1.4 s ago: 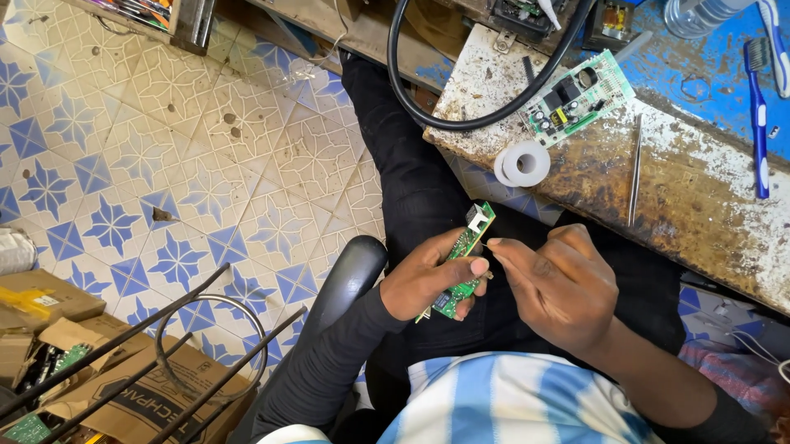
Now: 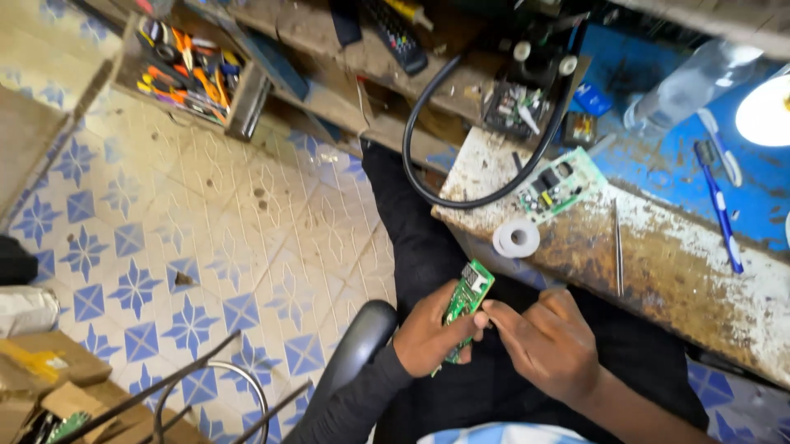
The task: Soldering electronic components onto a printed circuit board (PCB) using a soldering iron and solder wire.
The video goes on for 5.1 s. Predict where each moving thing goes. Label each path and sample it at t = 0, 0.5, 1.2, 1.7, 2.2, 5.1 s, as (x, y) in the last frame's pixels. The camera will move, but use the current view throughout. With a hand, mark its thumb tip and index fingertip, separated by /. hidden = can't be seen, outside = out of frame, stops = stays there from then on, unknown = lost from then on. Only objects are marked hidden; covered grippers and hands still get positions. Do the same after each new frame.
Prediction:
green circuit board with digital display: (465, 308) (457, 301) (463, 295) (458, 283) (460, 283) (635, 248)
small thin dark metal tool: hidden (501, 321) (594, 278) hidden hidden hidden
left hand: (487, 312)/(483, 308) (491, 310)/(469, 310) (496, 309)/(458, 304) (496, 295)/(471, 281) (476, 277)/(470, 261) unknown
right hand: (498, 315)/(489, 301) (495, 324)/(493, 310) (571, 260)/(574, 245) (561, 247)/(559, 224) (585, 263)/(580, 245) (658, 263)/(673, 220)

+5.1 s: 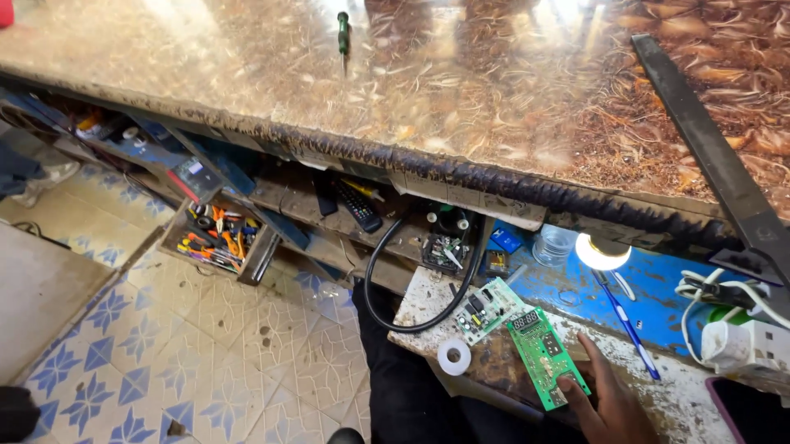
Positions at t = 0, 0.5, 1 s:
right hand: (559, 369)/(578, 331) (620, 415)/(630, 357) outside

